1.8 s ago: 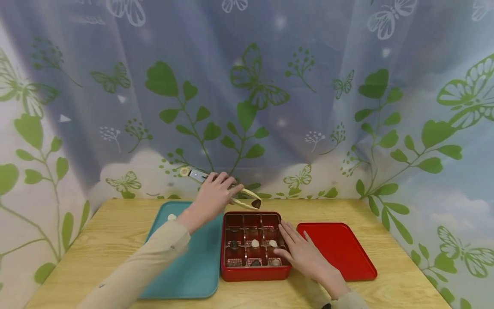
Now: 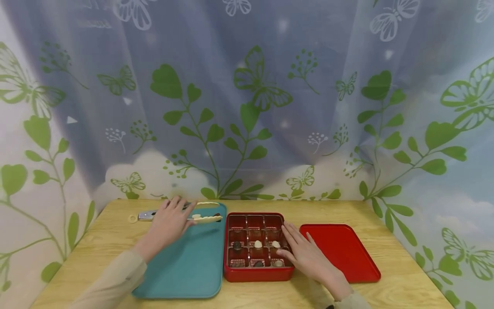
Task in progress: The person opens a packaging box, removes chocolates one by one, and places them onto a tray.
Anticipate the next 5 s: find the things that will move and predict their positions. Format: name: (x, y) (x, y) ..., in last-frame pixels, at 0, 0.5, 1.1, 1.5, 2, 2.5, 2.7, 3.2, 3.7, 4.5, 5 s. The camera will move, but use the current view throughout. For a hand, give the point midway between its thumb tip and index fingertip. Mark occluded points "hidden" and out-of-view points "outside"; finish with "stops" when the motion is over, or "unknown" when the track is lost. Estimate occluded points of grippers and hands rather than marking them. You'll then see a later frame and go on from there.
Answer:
cream-tipped metal tongs: (176, 215) (177, 219) (197, 213) (220, 205) (237, 210) (228, 212) (226, 213) (211, 206) (174, 210) (126, 222) (130, 225)
dark round chocolate: (237, 245) (237, 245) (237, 245) (237, 245) (237, 245) (237, 245) (239, 244) (244, 232) (221, 222) (172, 231) (173, 233)
left hand: (201, 209) (200, 212) (219, 218) (232, 214) (240, 217) (239, 219) (237, 219) (230, 215) (200, 213) (157, 222) (163, 222)

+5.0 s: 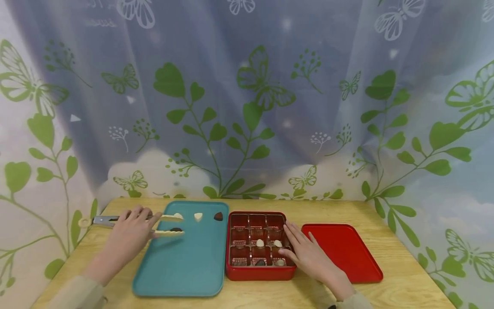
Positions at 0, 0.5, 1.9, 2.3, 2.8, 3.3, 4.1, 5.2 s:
cream-tipped metal tongs: (133, 223) (160, 222) (253, 209) (250, 210) (228, 207) (201, 203) (156, 217) (179, 214)
white round chocolate: (259, 243) (259, 243) (259, 243) (261, 241) (259, 233) (240, 219) (197, 229) (198, 230)
left hand: (166, 221) (190, 219) (259, 217) (258, 218) (245, 213) (223, 208) (180, 216) (206, 213)

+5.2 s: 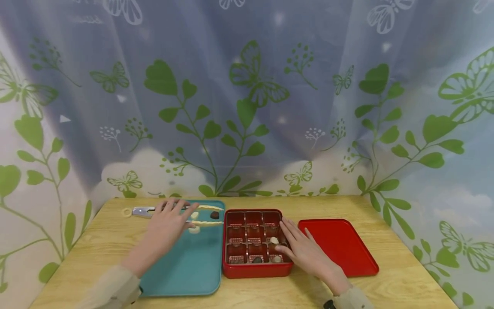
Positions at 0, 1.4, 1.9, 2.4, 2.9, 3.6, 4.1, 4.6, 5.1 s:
cream-tipped metal tongs: (174, 214) (264, 206) (266, 207) (239, 203) (201, 198) (178, 209) (185, 210) (182, 211) (173, 213)
white oval chocolate: (274, 240) (274, 240) (275, 239) (269, 228) (241, 215) (214, 226) stops
left hand: (201, 212) (273, 214) (273, 215) (253, 210) (222, 203) (200, 213) (203, 214) (203, 213) (197, 214)

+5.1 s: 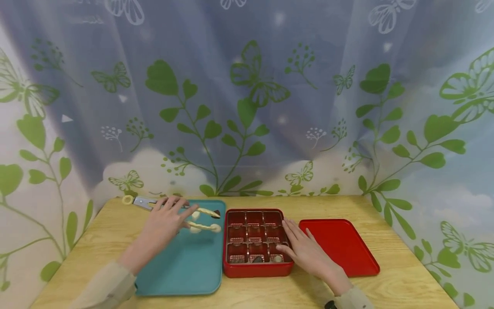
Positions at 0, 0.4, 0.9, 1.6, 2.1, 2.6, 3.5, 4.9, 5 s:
cream-tipped metal tongs: (174, 212) (187, 216) (207, 223) (226, 225) (226, 225) (225, 224) (210, 224) (121, 231) (120, 232)
brown rectangular chocolate: (237, 259) (237, 259) (237, 259) hidden hidden (240, 257) (240, 253) (169, 240) (167, 242)
left hand: (198, 213) (211, 220) (226, 233) (232, 235) (235, 231) (234, 230) (229, 232) (156, 231) (155, 232)

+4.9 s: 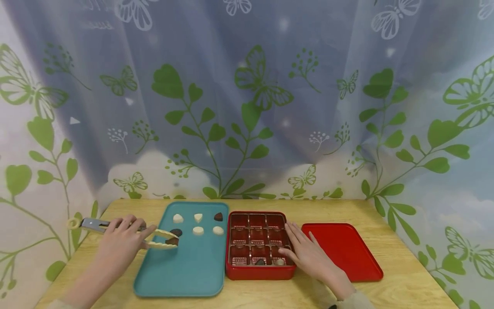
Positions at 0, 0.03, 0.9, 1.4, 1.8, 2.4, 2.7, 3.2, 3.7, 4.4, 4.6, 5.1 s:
cream-tipped metal tongs: (125, 232) (124, 233) (128, 234) (170, 224) (206, 219) (243, 220) (254, 224) (254, 224) (240, 221) (208, 215) (190, 214) (154, 225)
brown rectangular chocolate: (172, 241) (171, 243) (167, 253) stops
dark heart-shaped chocolate: (260, 262) (260, 262) (260, 262) (260, 262) (260, 262) (260, 262) (260, 262) (262, 261) (264, 254) (247, 242) (231, 236) (202, 241)
left hand: (160, 233) (159, 234) (166, 233) (200, 224) (228, 223) (256, 227) (262, 233) (261, 234) (254, 227) (228, 222) (213, 221) (183, 229)

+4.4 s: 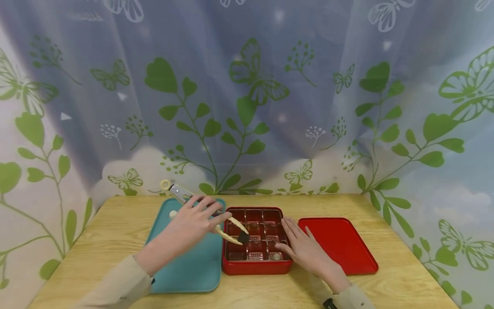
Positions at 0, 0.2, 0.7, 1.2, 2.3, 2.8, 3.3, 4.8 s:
cream-tipped metal tongs: (205, 212) (186, 211) (150, 223) (143, 231) (176, 218) (220, 213) (255, 218) (235, 216)
dark heart-shaped chocolate: (243, 238) (227, 233) (199, 238) (190, 245) stops
white swirled chocolate: (277, 256) (277, 256) (277, 256) (277, 256) (277, 256) (277, 256) (277, 256) (270, 239)
left hand: (225, 219) (209, 218) (179, 226) (173, 232) (204, 220) (242, 218) (268, 222) (250, 220)

